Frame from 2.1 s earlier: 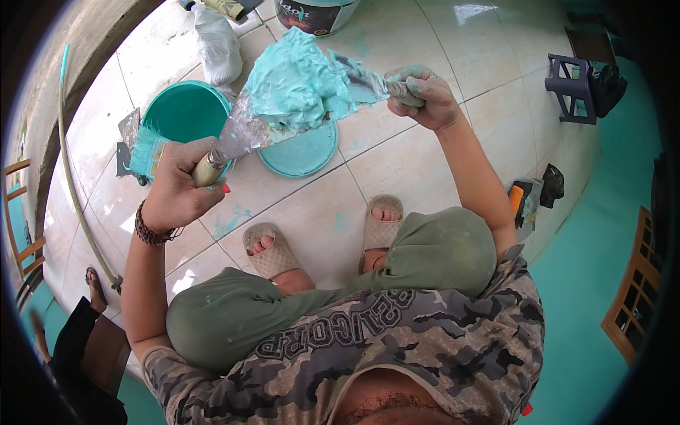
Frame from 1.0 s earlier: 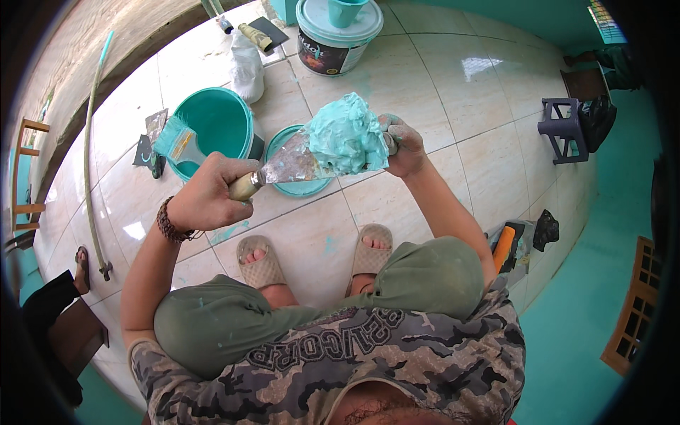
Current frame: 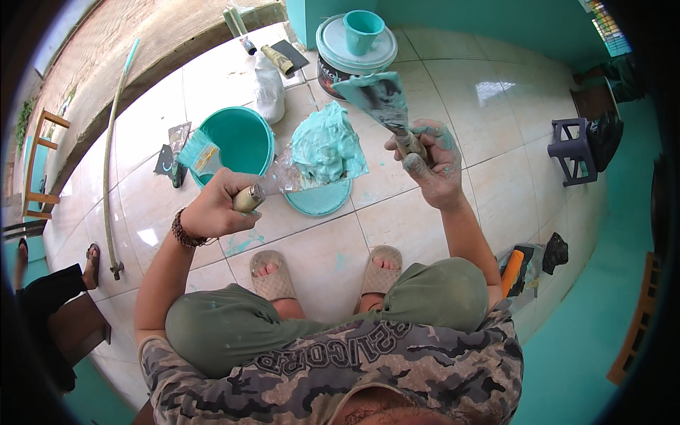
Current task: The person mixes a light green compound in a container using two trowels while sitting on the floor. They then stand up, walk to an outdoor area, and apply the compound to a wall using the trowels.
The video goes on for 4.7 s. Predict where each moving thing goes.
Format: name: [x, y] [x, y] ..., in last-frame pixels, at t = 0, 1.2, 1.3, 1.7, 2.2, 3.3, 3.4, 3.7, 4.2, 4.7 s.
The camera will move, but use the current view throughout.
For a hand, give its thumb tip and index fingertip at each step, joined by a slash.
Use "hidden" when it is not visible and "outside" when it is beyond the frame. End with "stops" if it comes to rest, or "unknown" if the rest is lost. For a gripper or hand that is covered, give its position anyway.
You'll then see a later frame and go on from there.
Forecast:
wide putty knife with pale wooden handle: [283, 175] [266, 171] [260, 165] [271, 167] [253, 153] [286, 184] [286, 184] [273, 177] [252, 157] [244, 151]
narrow putty knife with stained handle: [391, 117] [378, 132] [382, 138] [369, 133] [390, 149] [369, 151] [368, 151] [354, 169] [414, 188] [371, 154]
left hand: [252, 219]/[253, 206] [239, 213]/[237, 202] [239, 209]/[233, 199] [244, 208]/[240, 199] [234, 202]/[231, 190] [261, 229]/[256, 217] [261, 229]/[257, 217] [255, 225]/[249, 212] [237, 202]/[236, 189] [224, 195]/[227, 183]
right hand: [403, 160]/[408, 127] [420, 162]/[408, 144] [426, 163]/[414, 146] [410, 150]/[389, 144] [428, 171]/[405, 164] [386, 179]/[391, 152] [386, 179]/[390, 152] [388, 175]/[387, 153] [430, 196]/[425, 200] [389, 163]/[386, 170]

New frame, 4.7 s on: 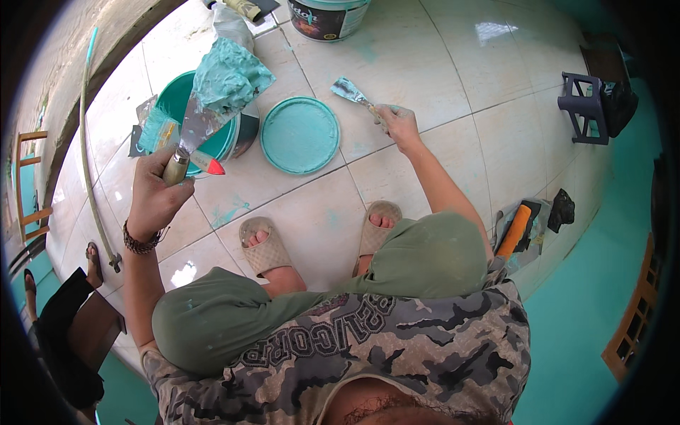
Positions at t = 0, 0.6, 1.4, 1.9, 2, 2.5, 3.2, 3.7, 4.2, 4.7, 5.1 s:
wide putty knife with pale wooden handle: [200, 123] [242, 96] hidden hidden hidden hidden hidden hidden hidden hidden hidden
narrow putty knife with stained handle: [360, 99] [400, 54] hidden hidden hidden hidden hidden hidden hidden hidden hidden
left hand: [186, 180]/[187, 165] [197, 155]/[189, 140] unknown
right hand: [382, 107]/[378, 115] [445, 46]/[423, 56] unknown

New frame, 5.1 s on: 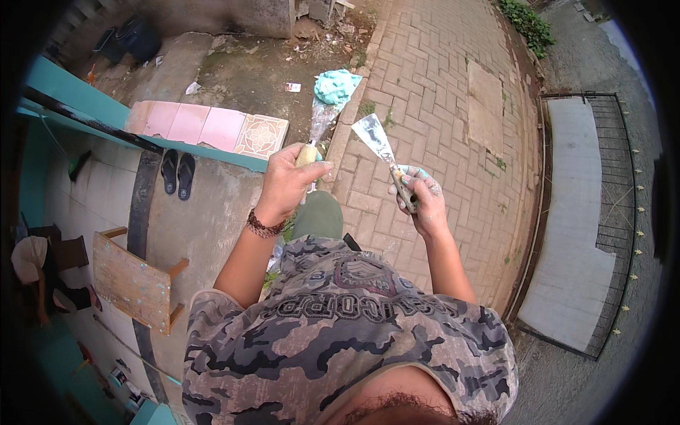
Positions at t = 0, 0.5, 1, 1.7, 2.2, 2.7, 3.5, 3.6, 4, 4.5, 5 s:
wide putty knife with pale wooden handle: [321, 120] [302, 47] [261, 46] [185, 25] [126, 9] [99, 12] [70, 38] [67, 42] [58, 59] [55, 62] [55, 64]
narrow putty knife with stained handle: [386, 155] [353, 40] [304, 6] outside outside outside [92, 17] [85, 21] [63, 43] hidden [54, 58]
left hand: [315, 196]/[312, 190] [303, 76]/[295, 69] [278, 63]/[267, 63] [202, 25]/[199, 29] [134, 8]/[134, 10] [105, 8]/[106, 9] [73, 36]/[75, 36] [71, 40]/[72, 40] [61, 53]/[63, 54] [59, 56]/[58, 59] [57, 60]/[57, 63]
right hand: [393, 209]/[385, 201] [388, 39]/[376, 44] outside/[316, 1] outside outside outside [96, 11]/[96, 13] [88, 16]/[88, 18] [66, 35]/[67, 37] unknown

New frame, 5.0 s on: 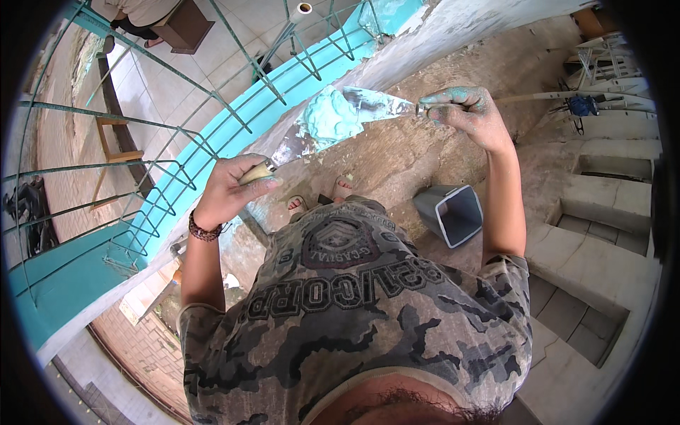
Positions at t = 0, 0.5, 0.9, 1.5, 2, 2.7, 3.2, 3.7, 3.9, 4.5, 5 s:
wide putty knife with pale wooden handle: [292, 146] [296, 157] [306, 157] [314, 143] [259, 153] [296, 187] [264, 211] [262, 225] [254, 234] [235, 270] [239, 266]
narrow putty knife with stained handle: [395, 106] [392, 121] [398, 130] [416, 137] [409, 127] [376, 112] [322, 155] [322, 156] [330, 161] [382, 174] [382, 174]
left hand: [275, 182]/[266, 177] [277, 192]/[268, 193] [287, 192]/[278, 193] [293, 180]/[289, 178] [258, 188]/[260, 183] [301, 210]/[298, 205] [269, 232]/[268, 226] [264, 245]/[262, 239] [260, 255]/[256, 252] [248, 280]/[244, 284] [252, 276]/[248, 278]
right hand: [435, 113]/[426, 102] [424, 120]/[411, 114] [428, 128]/[414, 122] [439, 141]/[422, 136] [429, 144]/[417, 145] [384, 125]/[377, 122] [336, 169]/[329, 164] [331, 173]/[323, 167] [336, 179]/[330, 175] [381, 188]/[378, 183] [380, 188]/[377, 181]

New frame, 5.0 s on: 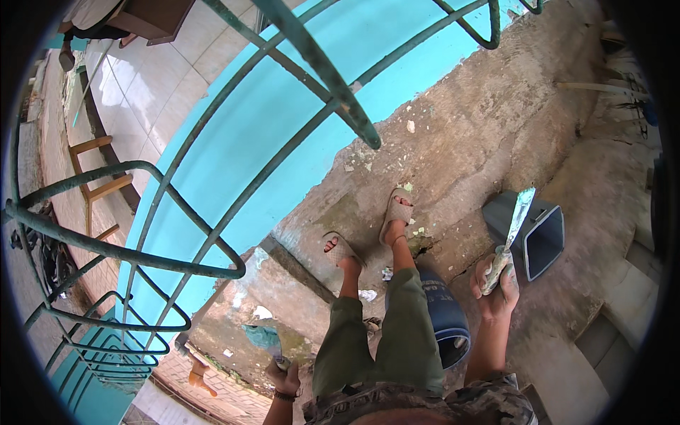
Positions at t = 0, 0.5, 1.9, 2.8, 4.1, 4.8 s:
wide putty knife with pale wooden handle: [273, 348] [289, 337] [364, 287] [380, 269] [425, 194] [379, 251]
narrow putty knife with stained handle: [509, 240] [407, 279] [509, 127] [504, 71] [550, 127] [524, 58]
left hand: [293, 360]/[289, 364] [306, 358]/[300, 361] [378, 323]/[367, 320] [400, 302]/[389, 305] [412, 255]/[399, 255] [378, 297]/[369, 297]
right hand: [508, 270]/[496, 247] [431, 308]/[408, 291] [506, 159]/[504, 142] [511, 117]/[520, 107] [566, 160]/[548, 143] [528, 112]/[540, 83]

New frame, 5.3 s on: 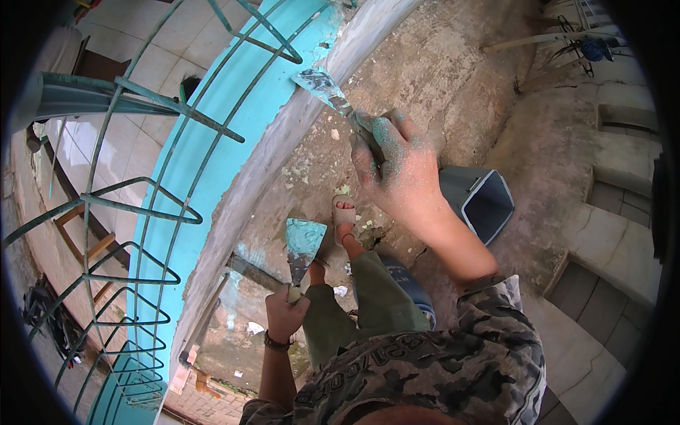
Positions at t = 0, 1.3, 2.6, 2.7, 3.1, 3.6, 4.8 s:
wide putty knife with pale wooden handle: [299, 263] [312, 258] [317, 242] [320, 236] [329, 257] [274, 411] [380, 389]
narrow putty knife with stained handle: [340, 104] [356, 70] [375, 116] [405, 139] [453, 256] [416, 395] [541, 290]
left hand: [304, 297]/[297, 298] [317, 290]/[307, 292] [324, 276]/[317, 275] [323, 273]/[315, 273] [319, 316]/[306, 314] outside/[273, 420] [399, 403]/[381, 405]
right hand: [365, 144]/[363, 118] [389, 109]/[382, 82] [407, 145]/[405, 120] [438, 161]/[423, 150] [476, 289]/[466, 270] [434, 408]/[427, 393] [555, 309]/[548, 292]

